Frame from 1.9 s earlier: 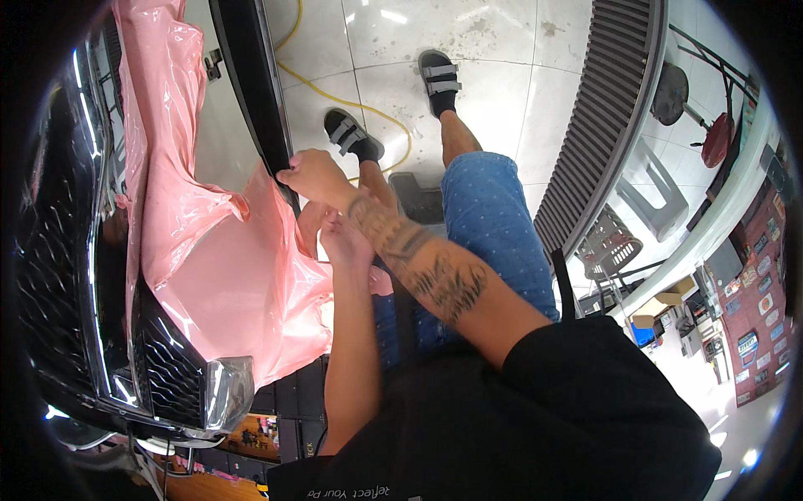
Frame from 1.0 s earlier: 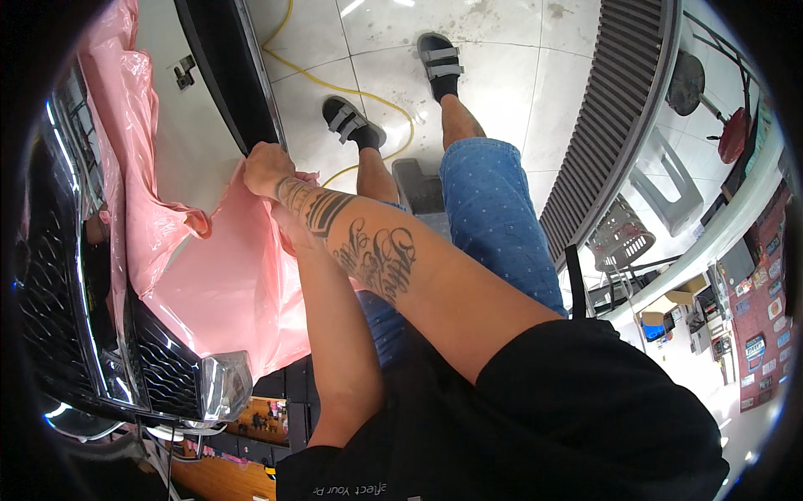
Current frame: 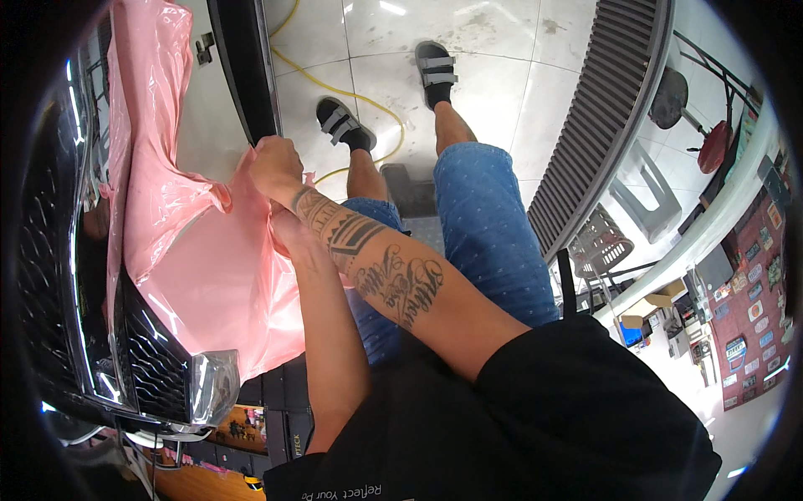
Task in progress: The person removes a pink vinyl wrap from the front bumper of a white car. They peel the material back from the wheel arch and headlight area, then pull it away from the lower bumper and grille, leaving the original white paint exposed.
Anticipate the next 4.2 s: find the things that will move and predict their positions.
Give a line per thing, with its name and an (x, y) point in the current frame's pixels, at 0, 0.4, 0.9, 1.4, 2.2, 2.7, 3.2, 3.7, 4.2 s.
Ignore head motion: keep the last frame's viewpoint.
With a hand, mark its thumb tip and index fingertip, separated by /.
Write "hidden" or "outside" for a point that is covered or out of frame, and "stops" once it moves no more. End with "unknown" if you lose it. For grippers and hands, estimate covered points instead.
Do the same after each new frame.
pink vinyl wrap sheet: (228, 283) (227, 282) (226, 288) (289, 255) (282, 193) (263, 166) (281, 201) (270, 271) (259, 287)
left hand: (273, 197)/(279, 182) (273, 215)/(281, 195) (275, 241)/(285, 225) (328, 186)/(342, 191) (294, 159)/(296, 146) (253, 147)/(251, 140) (286, 153)/(285, 151) (303, 205)/(304, 201) (291, 252)/(295, 236)
right hand: (257, 156)/(260, 158) (270, 186)/(264, 181) (278, 226)/(273, 223) (294, 157)/(292, 157) (297, 119)/(306, 130) (303, 71)/(312, 79) (305, 151)/(321, 148) (302, 242)/(308, 255) (302, 288)/(313, 294)

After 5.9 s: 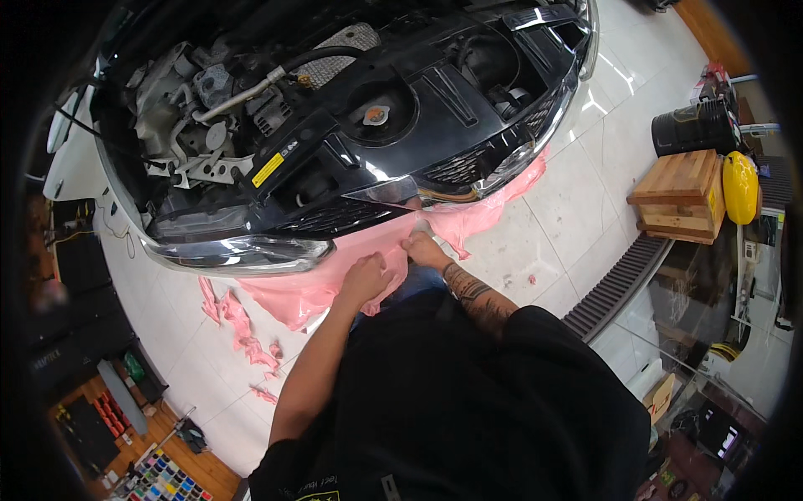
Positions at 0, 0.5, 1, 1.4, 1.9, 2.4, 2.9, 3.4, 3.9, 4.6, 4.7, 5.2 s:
pink vinyl wrap sheet: (336, 273) (323, 271) (320, 269) (319, 270) (308, 282) (300, 290) (294, 299) (292, 298) (313, 295) (321, 293) (315, 292) (313, 281)
left hand: (387, 272)/(379, 265) (416, 230)/(407, 220) (395, 227)/(384, 233) (379, 239)/(369, 251) (355, 264)/(349, 277) (328, 294)/(325, 306) (313, 313)/(313, 323) (339, 326)/(331, 333) (346, 255)/(333, 261) (356, 262)/(352, 267) (346, 260)/(342, 263) (329, 258)/(317, 262)
right hand: (404, 248)/(406, 247) (394, 253)/(397, 251) (388, 257)/(394, 262) (374, 269)/(381, 271) (363, 293)/(369, 292) (339, 316)/(349, 315) (325, 331)/(338, 333) (319, 274)/(354, 269) (340, 265)/(350, 266) (333, 280)/(340, 286) (327, 283)/(335, 288) (353, 263)/(352, 270)

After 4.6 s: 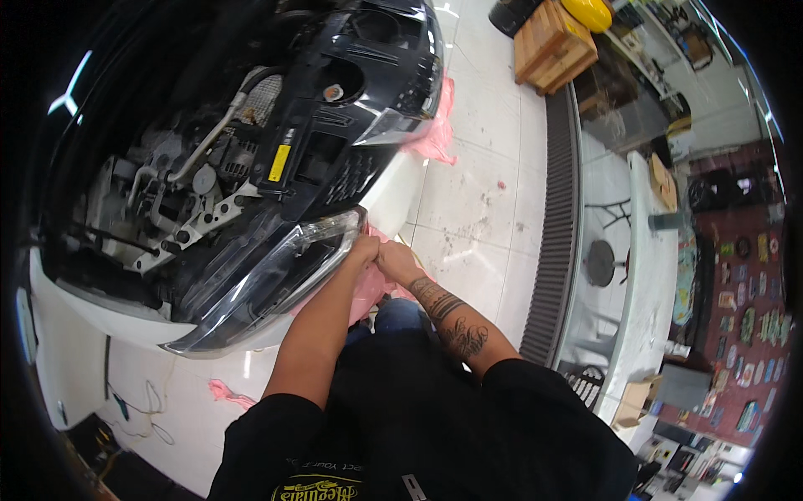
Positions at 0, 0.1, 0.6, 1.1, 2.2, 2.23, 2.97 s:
pink vinyl wrap sheet: (369, 283) (364, 285) (354, 282) (339, 283) (329, 296) (330, 298) (344, 311)
left hand: (374, 238)/(374, 248) (365, 244)/(363, 252) (354, 245)/(346, 261) (341, 249)/(342, 255) (307, 307)/(312, 311) (305, 310)/(310, 313) (305, 354)/(314, 343)
right hand: (372, 255)/(380, 258) (371, 257)/(379, 260) (372, 243)/(374, 255) (356, 244)/(357, 251) (346, 278)/(349, 275) (344, 279)/(346, 277) (378, 300)/(380, 304)

